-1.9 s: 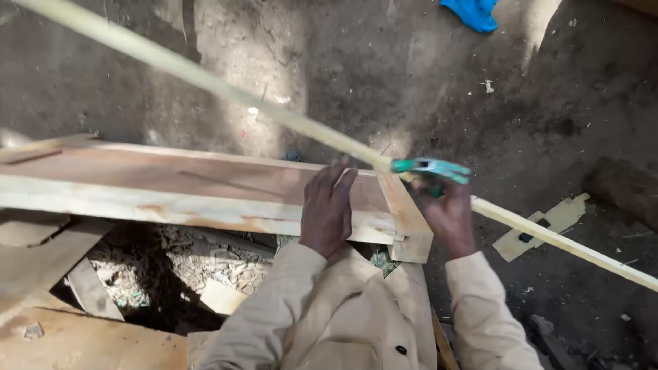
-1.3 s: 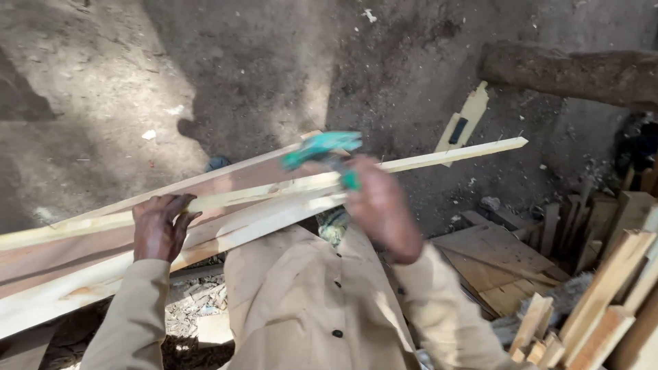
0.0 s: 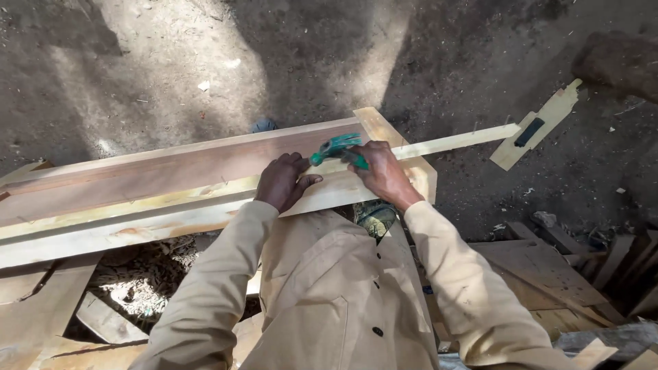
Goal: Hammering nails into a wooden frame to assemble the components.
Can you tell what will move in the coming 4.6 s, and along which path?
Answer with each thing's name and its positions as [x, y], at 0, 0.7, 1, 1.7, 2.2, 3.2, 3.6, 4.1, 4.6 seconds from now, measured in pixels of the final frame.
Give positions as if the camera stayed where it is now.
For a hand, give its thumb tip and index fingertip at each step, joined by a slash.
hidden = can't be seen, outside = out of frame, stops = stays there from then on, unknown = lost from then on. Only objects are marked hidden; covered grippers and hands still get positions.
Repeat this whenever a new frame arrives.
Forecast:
green claw hammer: [355, 159] [463, 157] [461, 159] [457, 158] [456, 156] [454, 158] [453, 158] [451, 156] [451, 161]
long thin wooden strip with nails: [252, 185] [240, 199] [248, 198] [246, 202] [249, 202] [255, 204] [256, 206] [255, 207] [257, 212]
left hand: [321, 176]/[314, 165] [278, 203]/[273, 188] [268, 207]/[263, 194] [279, 209]/[266, 198] [284, 207]/[270, 197] [331, 198]/[319, 190] [337, 198]/[325, 192] [338, 200]/[329, 194] [339, 205]/[331, 198]
right hand: [353, 168]/[351, 160] [443, 161]/[445, 154] [438, 160]/[440, 155] [437, 161]/[442, 169] [436, 160]/[443, 170] [435, 162]/[443, 168] [433, 165]/[437, 171] [434, 166]/[437, 169] [435, 176]/[439, 175]

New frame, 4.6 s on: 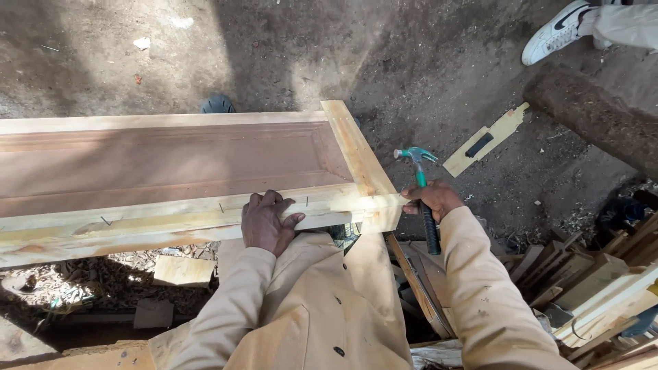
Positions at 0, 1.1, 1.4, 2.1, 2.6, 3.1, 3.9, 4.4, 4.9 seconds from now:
green claw hammer: [421, 181] [418, 193] [417, 195] [419, 199] [419, 202] [419, 202] [417, 201] [415, 209] [411, 201]
long thin wooden strip with nails: [204, 218] [208, 228] [200, 231] [194, 235] [194, 237] [195, 236] [205, 238] [295, 238] [293, 232]
left hand: [302, 217]/[292, 207] [303, 227]/[293, 216] [302, 230]/[292, 218] [302, 234]/[293, 221] [302, 234]/[292, 222] [303, 235]/[293, 222] [305, 236]/[295, 224] [299, 243]/[297, 225] [297, 236]/[296, 226]
right hand: [403, 194]/[406, 193] [402, 204]/[405, 208] [400, 205]/[404, 209] [398, 208]/[404, 210] [398, 208]/[403, 215] [400, 208]/[403, 213] [401, 211]/[403, 210] [398, 215]/[398, 218] [394, 212]/[398, 213]

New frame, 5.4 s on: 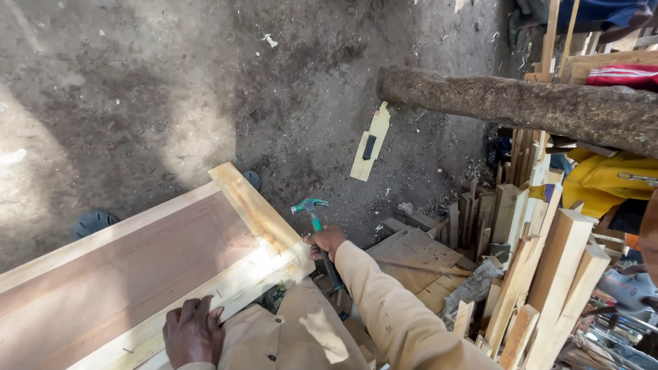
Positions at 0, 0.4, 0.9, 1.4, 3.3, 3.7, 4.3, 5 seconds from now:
green claw hammer: [317, 225] [318, 225] [316, 224] [316, 224] [385, 188] [584, 175] [251, 249] [232, 274]
long thin wooden strip with nails: [206, 308] [204, 309] [209, 305] [208, 304] hidden hidden outside outside
right hand: [304, 242]/[320, 233] [305, 242]/[310, 243] [304, 241]/[310, 240] [303, 241]/[309, 241] [392, 190]/[374, 190] [549, 179]/[546, 177] [259, 272]/[249, 237] [253, 293]/[235, 267]

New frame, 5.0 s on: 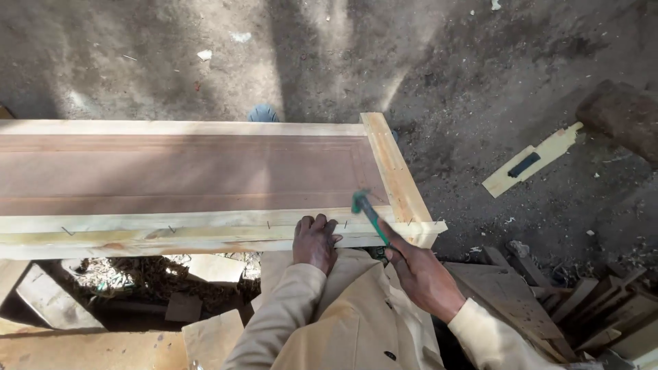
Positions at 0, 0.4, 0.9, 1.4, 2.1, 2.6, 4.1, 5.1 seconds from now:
green claw hammer: [377, 224] [381, 216] [371, 234] [384, 210] [368, 239] [394, 233] [444, 238] [471, 220]
long thin wooden strip with nails: [224, 232] [229, 233] [232, 231] [231, 231] [233, 232] [234, 233] [251, 235] [250, 241]
left hand: [336, 236]/[334, 228] [335, 236]/[334, 227] [335, 237]/[334, 229] [336, 238]/[335, 230] [335, 234]/[332, 223] [341, 242]/[330, 229] [407, 247]/[397, 237] [409, 246]/[396, 236]
right hand: [389, 252]/[380, 219] [392, 247]/[385, 210] [392, 268]/[373, 230] [386, 252]/[381, 216] [382, 267]/[384, 260] [407, 265]/[391, 225] [453, 274]/[446, 241] [474, 274]/[479, 234]

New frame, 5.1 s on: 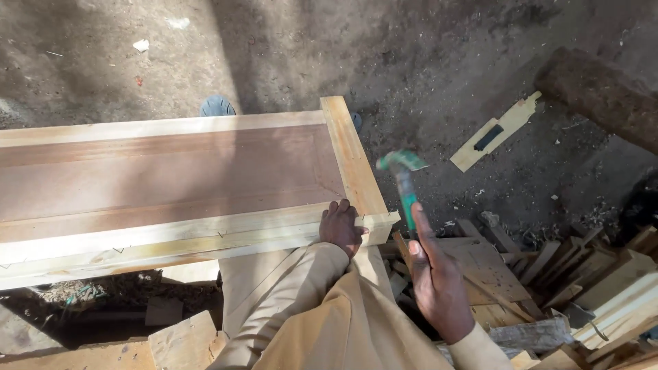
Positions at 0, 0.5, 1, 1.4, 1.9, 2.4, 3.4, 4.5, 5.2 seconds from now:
green claw hammer: [408, 201] [394, 223] [390, 222] [396, 218] [448, 223] [433, 223] [433, 212] [450, 192] [441, 221]
long thin wooden strip with nails: [203, 244] [196, 246] [197, 245] [203, 244] [205, 244] [213, 237] [224, 242] [219, 241] [219, 233]
left hand: [367, 230]/[355, 221] [365, 230]/[352, 219] [368, 229]/[348, 214] [348, 233]/[348, 212] [384, 231]/[373, 218] [397, 227]/[381, 212] [396, 229]/[379, 214] [396, 230]/[379, 215] [389, 215]/[385, 213]
right hand: [414, 255]/[416, 215] [417, 264]/[414, 226] [406, 254]/[402, 221] [404, 256]/[399, 223] [449, 256]/[450, 221] [445, 253]/[438, 222] [451, 233]/[439, 210] [466, 225]/[454, 197] [450, 253]/[451, 221]

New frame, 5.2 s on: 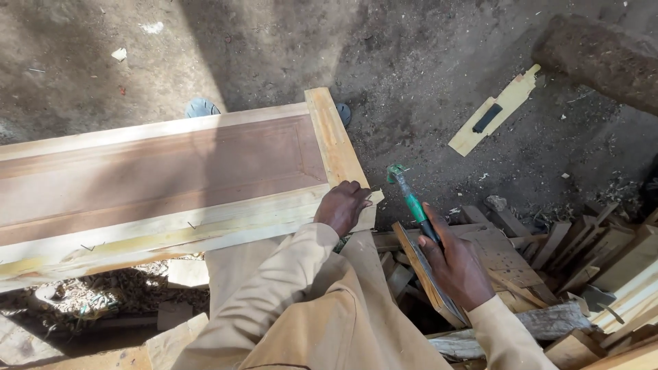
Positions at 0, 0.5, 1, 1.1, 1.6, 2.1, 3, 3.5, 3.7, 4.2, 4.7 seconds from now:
green claw hammer: [413, 205] [423, 215] [424, 213] [425, 211] [412, 225] [387, 234] [379, 238] [457, 201] [424, 223] [383, 246] [379, 239]
left hand: [369, 202]/[365, 201] [355, 204]/[366, 197] [359, 208]/[366, 199] [360, 206]/[366, 197] [344, 201]/[359, 187] [359, 218]/[359, 188] [348, 248]/[353, 200] [364, 221]/[359, 196] [374, 211]/[377, 200] [380, 226]/[376, 195] [380, 206]/[371, 191]
right hand: [423, 237]/[426, 203] [428, 245]/[434, 215] [429, 242]/[435, 215] [431, 243]/[436, 215] [420, 255]/[423, 222] [398, 256]/[401, 236] [386, 256]/[403, 255] [459, 227]/[462, 248] [430, 243]/[414, 263] [383, 259]/[355, 276] [376, 253]/[346, 273]

